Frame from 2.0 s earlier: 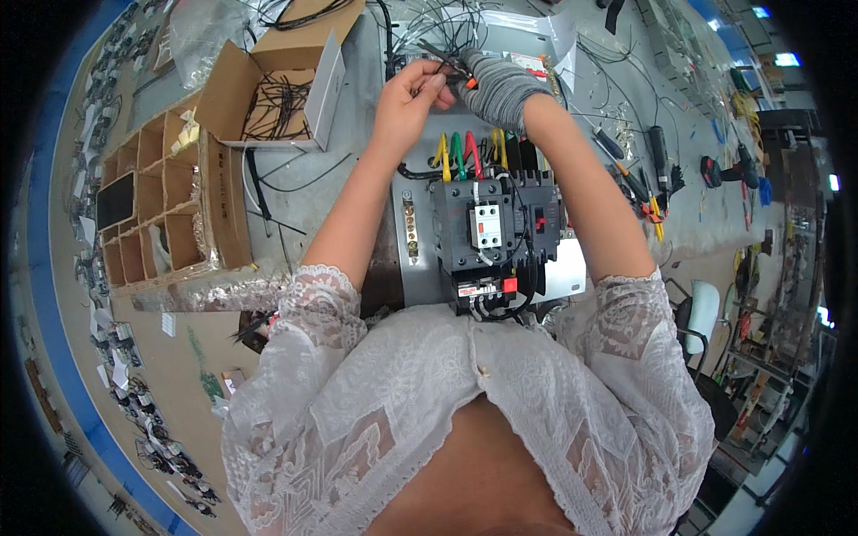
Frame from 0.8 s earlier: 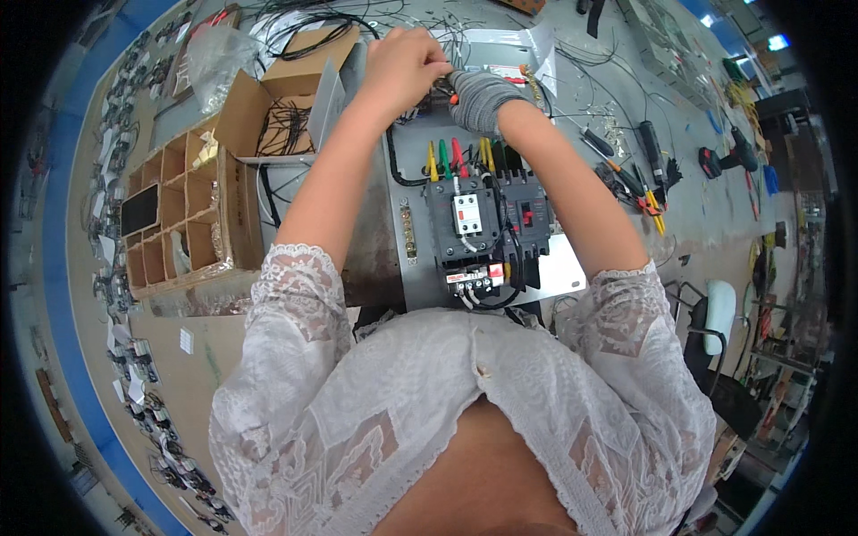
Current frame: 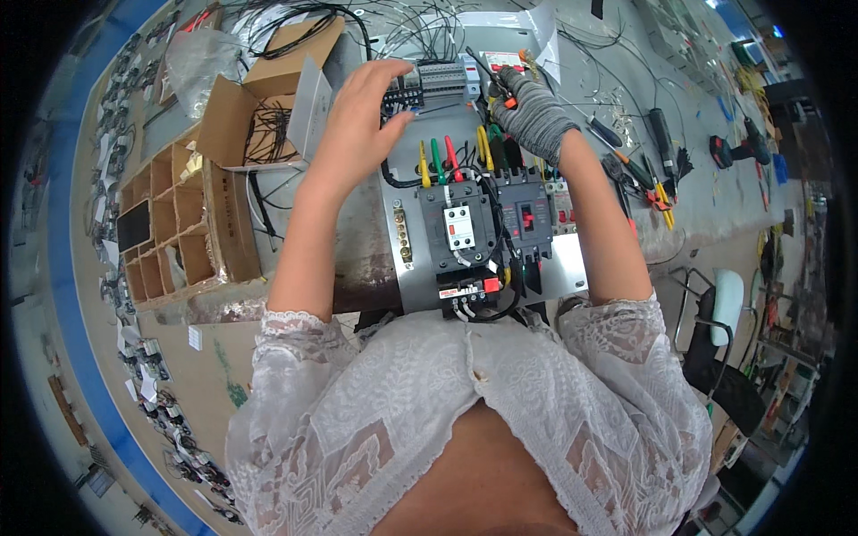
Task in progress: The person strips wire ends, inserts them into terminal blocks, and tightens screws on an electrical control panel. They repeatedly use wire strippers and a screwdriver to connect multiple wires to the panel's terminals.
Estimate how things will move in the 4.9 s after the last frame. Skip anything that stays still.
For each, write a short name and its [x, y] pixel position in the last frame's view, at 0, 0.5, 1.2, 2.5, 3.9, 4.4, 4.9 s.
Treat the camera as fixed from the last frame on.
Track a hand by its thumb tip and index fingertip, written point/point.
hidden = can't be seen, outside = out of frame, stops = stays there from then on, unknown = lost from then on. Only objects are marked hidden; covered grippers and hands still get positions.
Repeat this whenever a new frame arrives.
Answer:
orange-handled wire stripper: [497, 84] [452, 78] [452, 74] [425, 92] [431, 90] [430, 90] [458, 99]
left hand: [402, 105]/[406, 65] [406, 123]/[407, 80] [404, 118]/[399, 81] [402, 86]/[407, 86] stops
right hand: [487, 104]/[499, 82] [445, 96]/[448, 75] [448, 92]/[453, 70] [451, 105]/[447, 84] [455, 106]/[449, 87] [454, 114]/[450, 98] [444, 101]/[448, 110]

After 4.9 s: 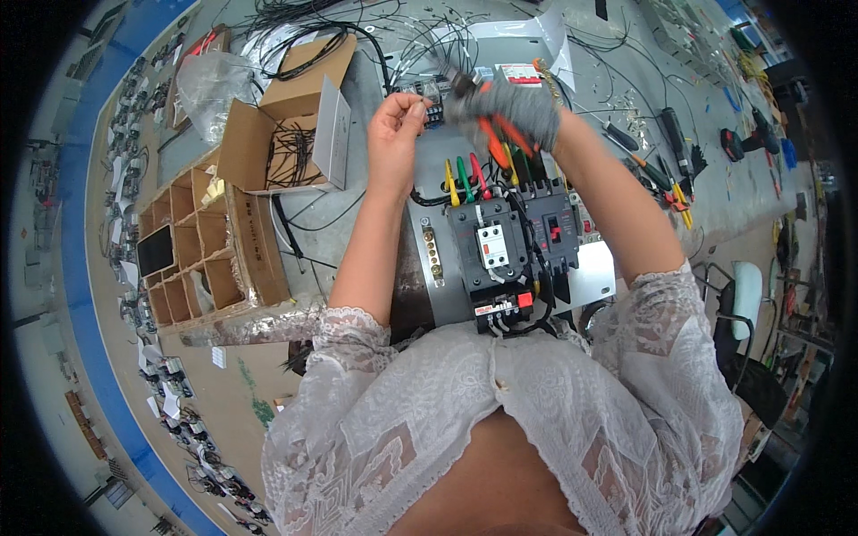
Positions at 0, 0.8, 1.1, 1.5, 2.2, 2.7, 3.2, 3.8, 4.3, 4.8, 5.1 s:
orange-handled wire stripper: [483, 115] [576, 180] [599, 200] [622, 222] stops
open cardboard box of wire offcuts: [288, 146] [288, 146] [288, 146] [297, 140] [290, 100] [286, 106] stops
left hand: [426, 104]/[430, 101] [412, 159]/[394, 129] [337, 254]/[335, 240] [314, 182]/[303, 165] [290, 143]/[280, 125] [304, 241]/[300, 226] [248, 215]/[248, 206] [261, 161]/[258, 153] [265, 178]/[259, 172] [332, 304]/[326, 302] [358, 294]/[353, 288]
right hand: [468, 117]/[472, 126] [596, 165]/[603, 160] [610, 156]/[616, 147] [619, 144]/[617, 131] [570, 174]/[566, 163] [569, 167]/[565, 159] [569, 167]/[565, 159] [564, 170]/[560, 162] [565, 172]/[561, 163] [563, 167]/[559, 158] [560, 167]/[557, 157]

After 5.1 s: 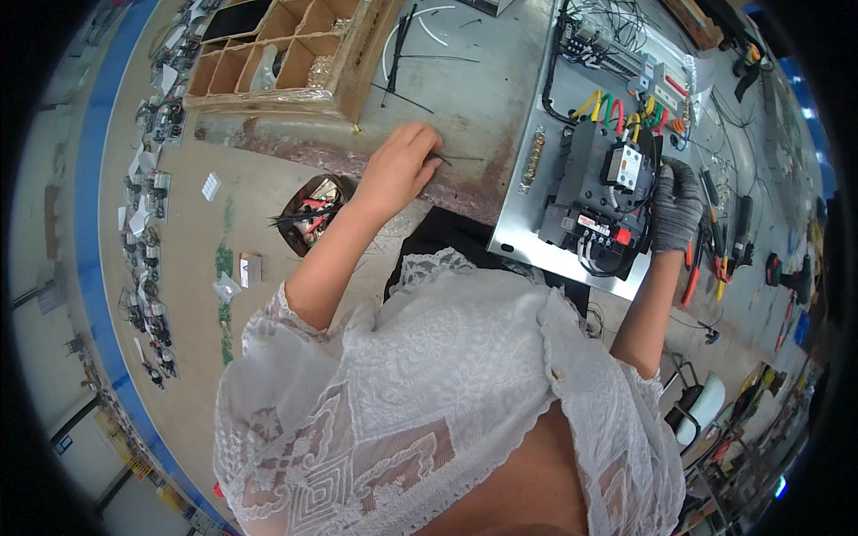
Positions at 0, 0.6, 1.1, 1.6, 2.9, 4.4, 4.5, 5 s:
curved white tubing: [420, 17] [420, 17] [420, 17] [420, 17] [420, 17] [430, 10] [426, 9] outside
left hand: [433, 158]/[435, 147] outside outside [416, 127]/[422, 100] [395, 73]/[388, 70] [426, 24]/[416, 21] [421, 16]/[412, 13] outside

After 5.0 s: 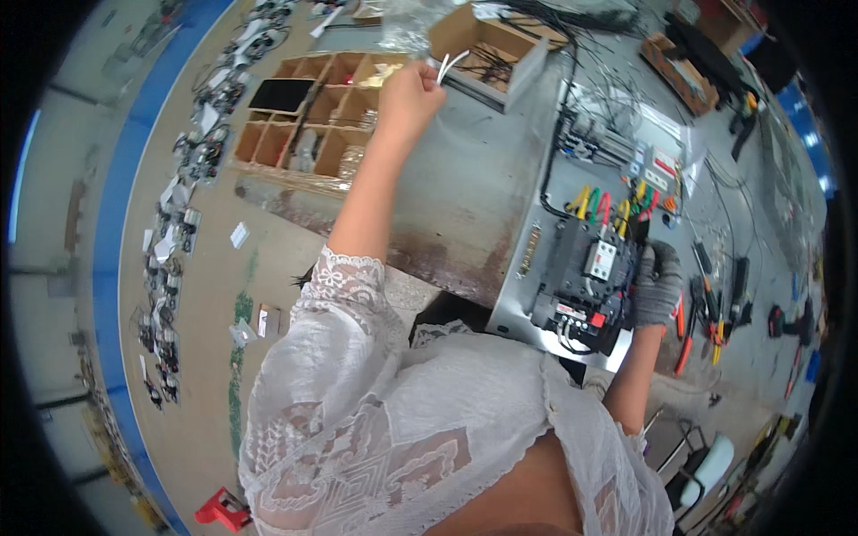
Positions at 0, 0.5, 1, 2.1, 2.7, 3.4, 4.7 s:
curved white tubing: [444, 67] [333, 73] [336, 84] [330, 81] stops
left hand: [437, 89]/[432, 77] [329, 57]/[332, 55] [336, 66]/[332, 60] [368, 123]/[376, 118] [369, 111]/[380, 106] [374, 127]/[385, 117] [364, 111]/[369, 104]

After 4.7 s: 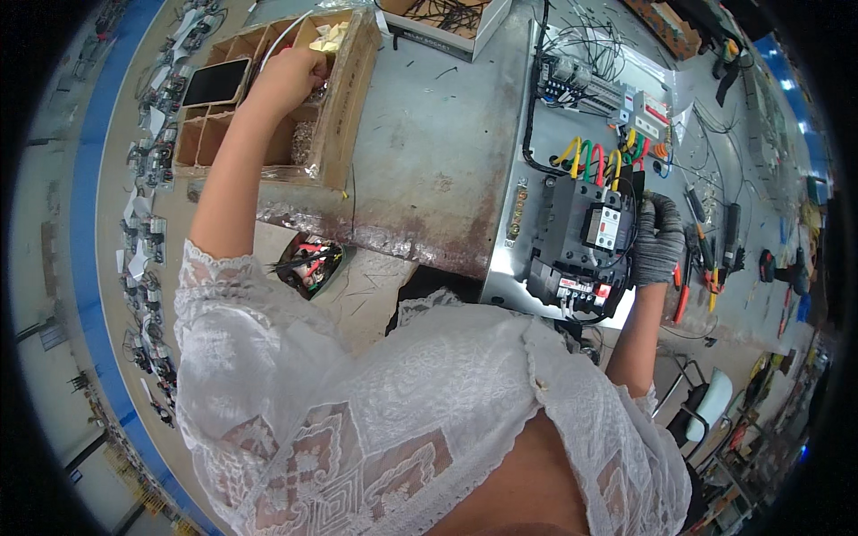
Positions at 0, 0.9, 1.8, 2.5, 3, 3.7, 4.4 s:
small metal crimp terminal: hidden [368, 61] [536, 158] hidden hidden [612, 118] [612, 117]
left hand: [312, 79]/[316, 71] [350, 59]/[358, 48] [513, 117]/[556, 117] [497, 72]/[513, 77] [613, 144]/[616, 139] [601, 120]/[601, 119] [601, 121]/[602, 119]
right hand: [647, 205]/[648, 197] [648, 198]/[648, 190] [544, 134]/[550, 115] [617, 93]/[613, 86] [638, 117]/[636, 114] [619, 116]/[614, 113] [618, 114]/[614, 113]

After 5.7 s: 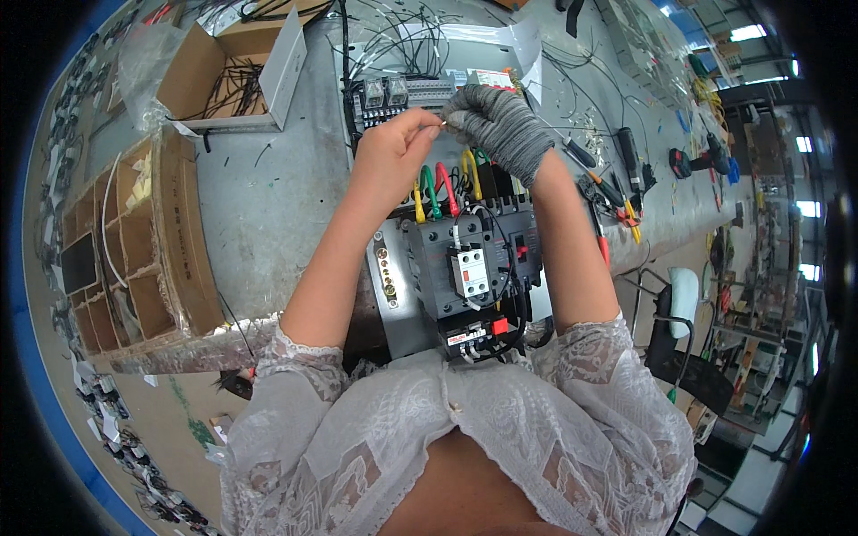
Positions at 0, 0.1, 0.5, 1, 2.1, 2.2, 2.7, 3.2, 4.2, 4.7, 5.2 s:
red-handled crimping pliers: [595, 217] [595, 217] [595, 217] [605, 208] [573, 372] [569, 368] [524, 139] [472, 134] [465, 131] [450, 97] [448, 106]
small metal crimp terminal: [444, 123] [447, 124] [424, 118] [418, 114] [432, 109] [433, 108] [430, 106] [423, 108] [413, 107] [396, 97] [393, 98]
left hand: [434, 131]/[436, 129] [435, 130]/[436, 129] [422, 125]/[421, 126] [409, 117]/[412, 115] [426, 113]/[431, 109] [426, 110]/[430, 109] [423, 110]/[429, 108] [419, 116]/[423, 113] [411, 119]/[413, 114] [396, 107]/[401, 102] [393, 107]/[400, 103]
right hand: [451, 115]/[448, 112] [453, 117]/[450, 115] [433, 127]/[436, 121] [596, 219]/[599, 204] [562, 398]/[556, 375] [562, 388]/[562, 366] [556, 183]/[559, 126] [513, 169]/[515, 118] [507, 161]/[496, 127] [502, 101]/[473, 70] [506, 126]/[475, 90]

